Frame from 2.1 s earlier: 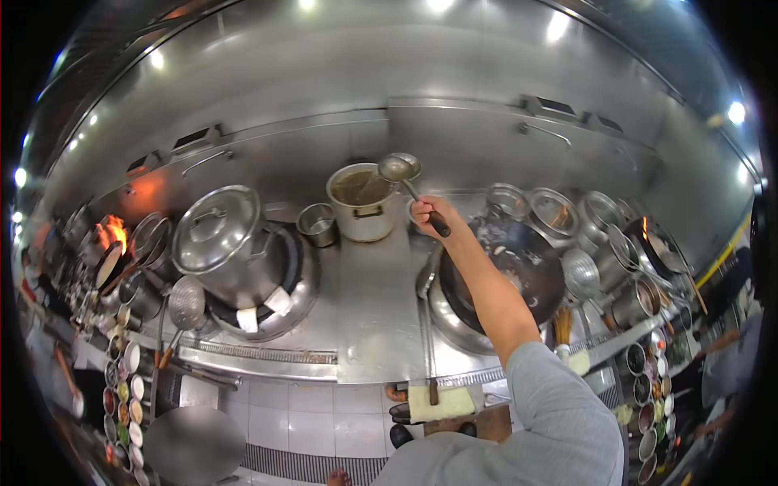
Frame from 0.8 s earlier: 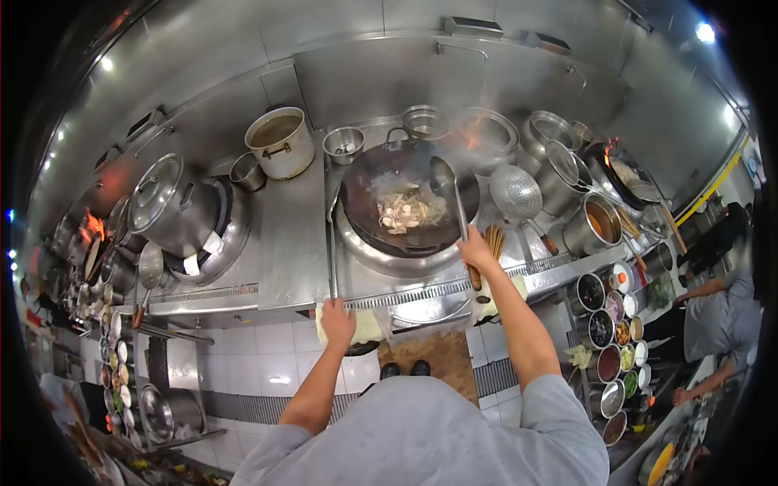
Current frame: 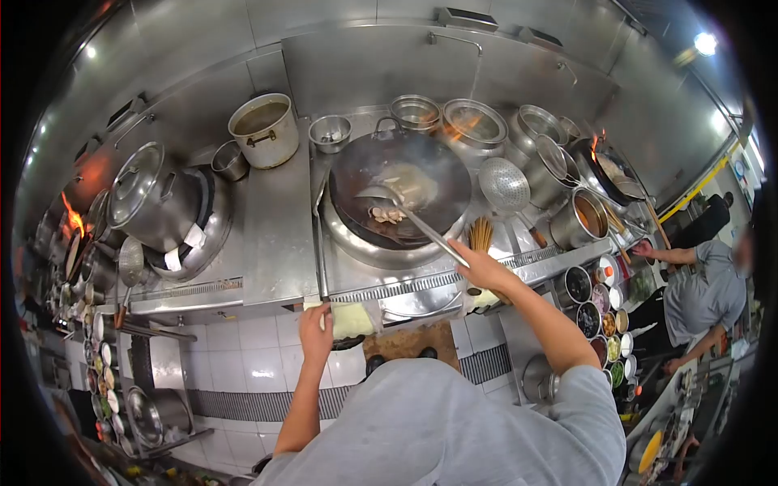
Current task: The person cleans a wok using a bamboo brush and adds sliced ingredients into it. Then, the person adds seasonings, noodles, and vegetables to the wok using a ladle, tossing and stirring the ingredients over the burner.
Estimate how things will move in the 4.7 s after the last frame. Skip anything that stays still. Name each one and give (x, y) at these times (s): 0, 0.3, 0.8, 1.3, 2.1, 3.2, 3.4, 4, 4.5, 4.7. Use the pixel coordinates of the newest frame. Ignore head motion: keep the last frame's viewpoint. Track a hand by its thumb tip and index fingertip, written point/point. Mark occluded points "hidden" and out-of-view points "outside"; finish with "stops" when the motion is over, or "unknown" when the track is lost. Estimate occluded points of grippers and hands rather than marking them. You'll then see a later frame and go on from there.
long steel ladle with wooden handle: (415, 220) (426, 217) (489, 222) (458, 215) (599, 324) (592, 315) (591, 320) (603, 320) stops
left hand: (329, 315)/(327, 301) (418, 259)/(421, 248) (425, 243)/(417, 241) (429, 246)/(420, 245) (470, 361)/(470, 355) (466, 363)/(469, 357) (466, 363)/(469, 357) (479, 373)/(481, 367) (489, 375)/(490, 369) (494, 374)/(495, 368)
right hand: (462, 256)/(451, 229) (467, 264)/(462, 236) (541, 253)/(522, 227) (458, 269)/(466, 248) (581, 348)/(585, 342) (572, 330)/(575, 328) (576, 339)/(581, 334) (601, 349)/(600, 340) (610, 342)/(609, 342) (601, 344)/(600, 342)

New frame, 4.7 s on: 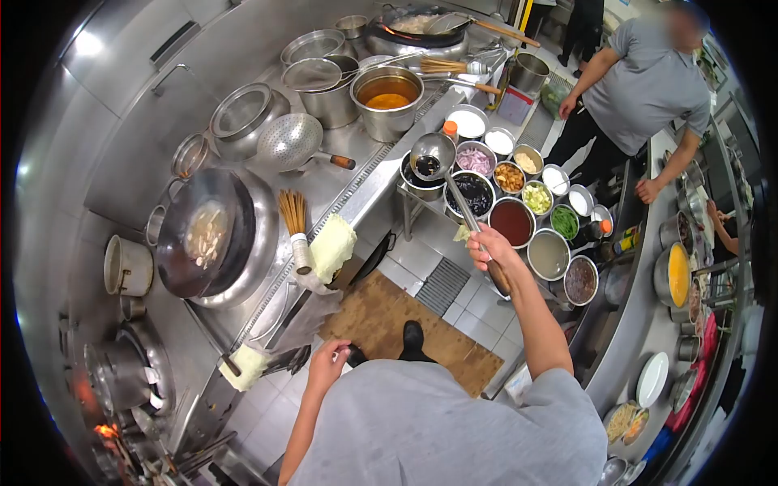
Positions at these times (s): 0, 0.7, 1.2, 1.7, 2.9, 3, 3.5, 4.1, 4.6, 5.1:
long steel ladle with wooden handle: (459, 199) (456, 196) (444, 205) (440, 218) (443, 214) (443, 214) (439, 212) (218, 240) (187, 260) (272, 212)
left hand: (349, 348)/(348, 340) (335, 348)/(334, 340) (330, 354)/(329, 346) (327, 358)/(326, 350) (324, 360)/(324, 354) (324, 360)/(324, 354) (328, 360)/(329, 353) (252, 342)/(239, 325) (218, 314)/(195, 296) (256, 329)/(244, 312)
right hand: (471, 231)/(470, 229) (468, 221)/(471, 219) (453, 237)/(456, 234) (441, 249)/(444, 243) (437, 265)/(446, 242) (438, 265)/(447, 242) (436, 253)/(437, 238) (242, 283)/(239, 257) (205, 281)/(205, 260) (284, 251)/(279, 238)

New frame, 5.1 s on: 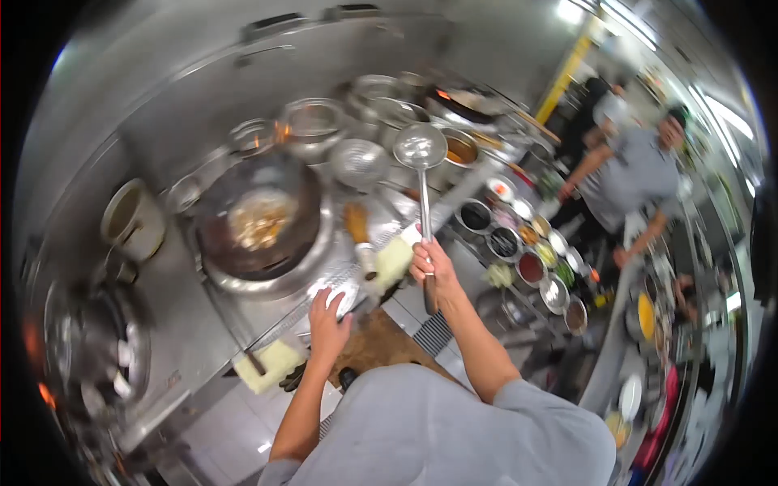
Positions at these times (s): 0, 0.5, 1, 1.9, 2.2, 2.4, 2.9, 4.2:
long steel ladle with wooden handle: (424, 204) (524, 270) (520, 276) (343, 207) (276, 230) (289, 209) (282, 218) (309, 227)
left hand: (348, 313)/(342, 292) (417, 336)/(417, 325) (434, 344)/(432, 333) (363, 338)/(362, 325) (324, 348)/(322, 335) (311, 351)/(309, 339) (312, 341)/(310, 330) (341, 354)/(340, 341)
right hand: (425, 238)/(420, 227) (508, 295)/(516, 286) (507, 304)/(516, 294) (363, 266)/(364, 237) (300, 253)/(296, 237) (305, 239)/(308, 218) (299, 238)/(297, 225) (326, 264)/(329, 236)

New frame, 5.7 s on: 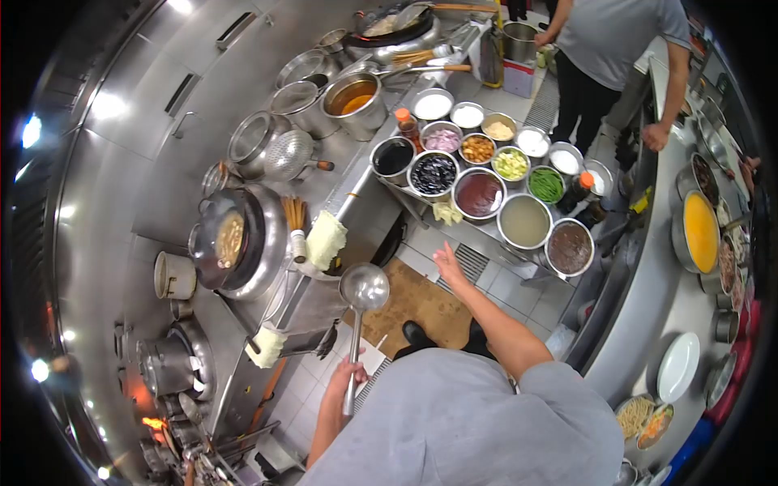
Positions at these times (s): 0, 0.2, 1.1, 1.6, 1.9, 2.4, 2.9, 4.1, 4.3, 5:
long steel ladle with wooden handle: (356, 330) (333, 364) (280, 398) (270, 383) (273, 386) (278, 394) (251, 383) (234, 384) (231, 362) (364, 319)
left hand: (360, 362)/(362, 347) (343, 389)/(344, 376) (293, 413)/(299, 416) (280, 400)/(285, 407) (284, 399)/(288, 407) (291, 405)/(294, 397) (273, 376)/(279, 374) (243, 389)/(243, 380) (250, 385)/(254, 378) (363, 354)/(371, 335)
right hand: (431, 254)/(444, 238) (376, 229)/(395, 226) (338, 199)/(364, 194) (337, 201)/(355, 188) (335, 202)/(346, 187) (286, 190)/(287, 184) (272, 171)/(264, 167) (365, 245)/(368, 240) (448, 301)/(451, 294) (583, 210)/(603, 205)

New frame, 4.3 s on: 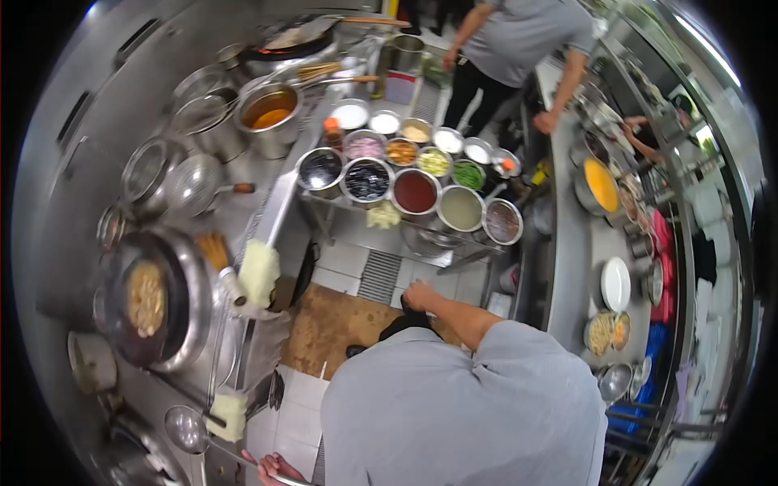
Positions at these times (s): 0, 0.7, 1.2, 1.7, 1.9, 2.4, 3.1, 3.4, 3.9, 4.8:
long steel ladle with wooden handle: (224, 450) (366, 336) (372, 327) (362, 373) (360, 382) (371, 354) (372, 302) (376, 291) (373, 290) (347, 371)
dark sauce bottle with dark cap: (494, 181) (516, 187) (528, 180) (385, 280) (385, 290) (412, 293) (536, 174) (517, 180) stops
dark sauce bottle with orange cap: (503, 170) (503, 170) (503, 170) (503, 170) (503, 170) (503, 170) (503, 170) (503, 170) (504, 170) (384, 275)
left hand: (261, 466)/(259, 456) (387, 369)/(377, 349) (389, 359)/(379, 336) (375, 389)/(367, 375) (370, 395)/(368, 382) (374, 379)/(378, 356) (382, 338)/(379, 315) (388, 325)/(384, 305) (390, 323)/(381, 303) (364, 392)/(359, 373)
right hand: (407, 300)/(405, 293) (507, 189)/(520, 182) (515, 184)/(529, 163) (380, 300)/(368, 278) (382, 309)/(369, 291) (408, 306)/(403, 265) (529, 169)/(545, 162) (513, 174)/(527, 166) (490, 170)/(513, 154) (400, 285)/(389, 258)

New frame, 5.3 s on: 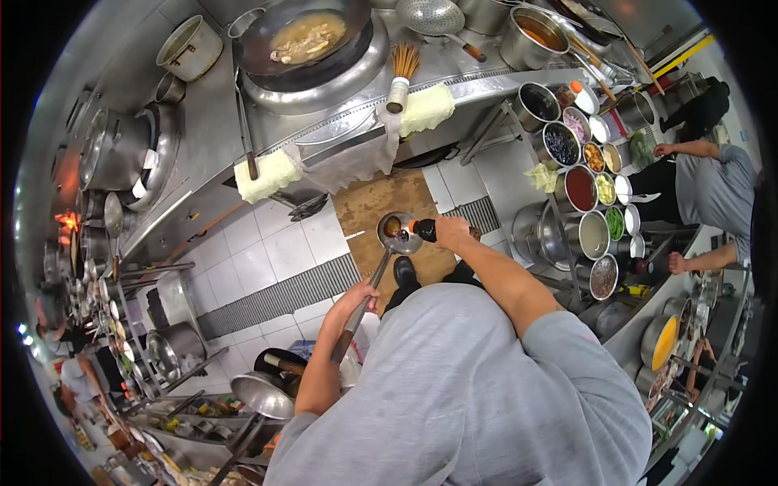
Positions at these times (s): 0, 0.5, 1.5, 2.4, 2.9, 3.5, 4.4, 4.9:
long steel ladle with wooden handle: (379, 272) (406, 239) (513, 190) (592, 156) (605, 159) (612, 164) stops
dark sauce bottle with orange cap: (435, 230) (472, 229) (650, 248) stops
small metal seasoning spoon: (634, 196) (634, 196) (634, 196) (634, 197) (646, 194) (642, 193) (628, 200) (644, 176)
left hand: (377, 289)/(378, 284) (399, 258)/(408, 249) (505, 215)/(505, 204) (587, 165)/(581, 164) (603, 163)/(593, 165) (611, 168)/(602, 170) (612, 167)/(602, 167) (612, 163)/(607, 165)
right hand: (441, 241)/(445, 225) (472, 247)/(489, 228) (648, 240)/(661, 247) (641, 193)/(641, 197) (650, 200)/(650, 200) (650, 200)/(648, 201) (643, 214)/(638, 212) (662, 200)/(658, 196)

